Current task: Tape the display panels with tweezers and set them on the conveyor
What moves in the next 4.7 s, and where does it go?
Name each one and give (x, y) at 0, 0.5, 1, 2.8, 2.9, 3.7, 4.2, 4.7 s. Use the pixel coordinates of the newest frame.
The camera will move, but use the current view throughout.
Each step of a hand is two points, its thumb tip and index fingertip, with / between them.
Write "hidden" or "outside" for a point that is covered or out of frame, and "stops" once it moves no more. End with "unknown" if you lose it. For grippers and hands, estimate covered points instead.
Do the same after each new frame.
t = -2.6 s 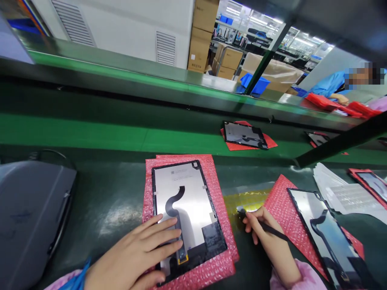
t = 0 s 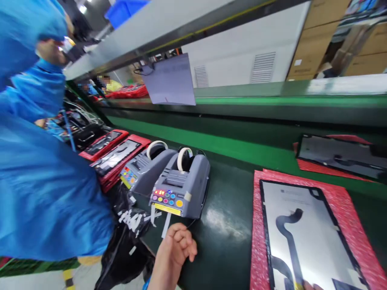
black tweezers: hidden hidden (320, 225) outside outside hidden outside outside
display panel with flex cable: (342, 155) (342, 155) (342, 155) (335, 182) (359, 197) outside (339, 251) (322, 242)
red bubble wrap sleeve: (339, 160) (339, 160) (339, 160) hidden (305, 194) (293, 232) (275, 233) (315, 244)
strip of white tape: (166, 225) (224, 224) (287, 223) hidden hidden hidden hidden hidden

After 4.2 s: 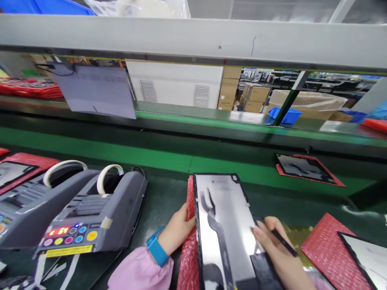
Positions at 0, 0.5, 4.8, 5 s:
black tweezers: (281, 241) (303, 236) (273, 264) (274, 230)
red bubble wrap sleeve: (197, 238) (219, 235) stops
strip of white tape: hidden hidden (232, 262) (243, 221)
left hand: (204, 215)/(201, 212) (186, 216)/(187, 213) outside/(229, 265) (209, 253)/(217, 244)
right hand: (257, 227)/(270, 234) (280, 219)/(275, 223) (235, 256)/(259, 263) (239, 221)/(261, 228)

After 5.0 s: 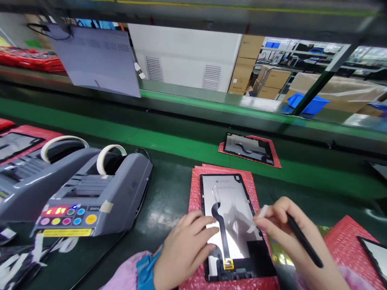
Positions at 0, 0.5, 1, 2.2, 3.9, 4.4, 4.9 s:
black tweezers: (299, 234) (237, 213) (238, 217) (251, 150) hidden hidden (335, 280)
display panel with flex cable: (248, 147) (248, 147) (248, 147) (218, 137) hidden hidden (254, 222)
red bubble wrap sleeve: (252, 151) (252, 151) (252, 151) (213, 141) (201, 220) (207, 221) (205, 222)
strip of white tape: (258, 218) (216, 211) (216, 210) hidden hidden hidden hidden
left hand: (215, 246)/(224, 236) (205, 217)/(213, 214) (211, 224)/(216, 223) (223, 221)/(225, 203) (180, 186)/(172, 169) (213, 238)/(223, 210) (208, 214)/(220, 208)
right hand: (254, 218)/(279, 228) (214, 212)/(232, 215) (216, 216)/(230, 218) (241, 149)/(245, 154) unknown

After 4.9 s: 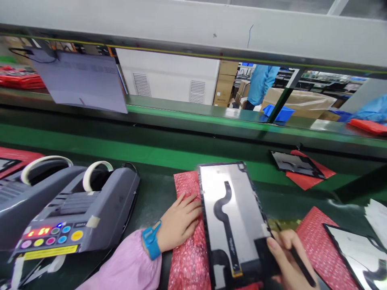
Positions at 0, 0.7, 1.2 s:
black tweezers: (299, 263) (300, 232) (295, 234)
display panel with flex cable: (235, 222) (215, 220) (215, 220)
red bubble wrap sleeve: (193, 230) (210, 225) (210, 225)
left hand: (195, 222)/(206, 214) (198, 246)/(214, 240) (204, 259)/(217, 250)
right hand: (268, 237)/(281, 249) (291, 218)/(284, 222) (273, 220)/(281, 232)

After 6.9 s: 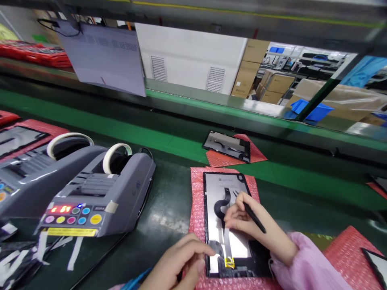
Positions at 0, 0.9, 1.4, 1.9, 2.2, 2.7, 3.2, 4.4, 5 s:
black tweezers: (251, 214) (236, 192) (250, 194) (236, 196) (233, 197) (219, 156) (209, 157) (275, 225) (326, 249)
display panel with flex cable: (227, 146) (227, 146) (227, 146) (227, 146) (227, 146) (185, 134) (182, 138) (239, 223) (236, 217)
red bubble wrap sleeve: (235, 151) (235, 151) (235, 151) (235, 151) (235, 151) (191, 141) (179, 147) (221, 222) (228, 224)
strip of white tape: (227, 239) (216, 206) (221, 204) (217, 210) (217, 210) hidden hidden hidden hidden
left hand: (201, 254)/(216, 252) (207, 226)/(217, 218) (210, 222)/(215, 216) (205, 226)/(217, 221) (215, 227)/(219, 220) (216, 240)/(217, 223) (181, 173)/(189, 166) (198, 181)/(196, 185) (220, 240)/(230, 239)
right hand: (224, 223)/(244, 214) (212, 198)/(230, 191) (222, 208)/(241, 195) (212, 203)/(231, 196) (210, 201)/(229, 192) (218, 153)/(214, 152) (201, 153)/(195, 153) (259, 219)/(274, 218) (299, 232)/(303, 241)

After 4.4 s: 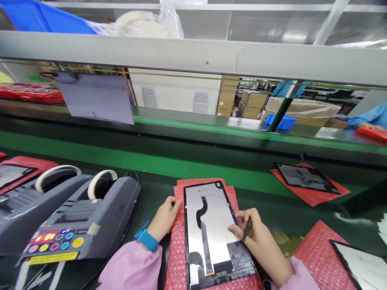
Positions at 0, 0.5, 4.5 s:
black tweezers: (247, 230) (293, 246) (277, 262)
left hand: (182, 198)/(181, 202) (196, 250)/(207, 249) outside/(232, 274)
right hand: (233, 226)/(247, 223) (270, 233)/(277, 243) (232, 245)/(260, 254)

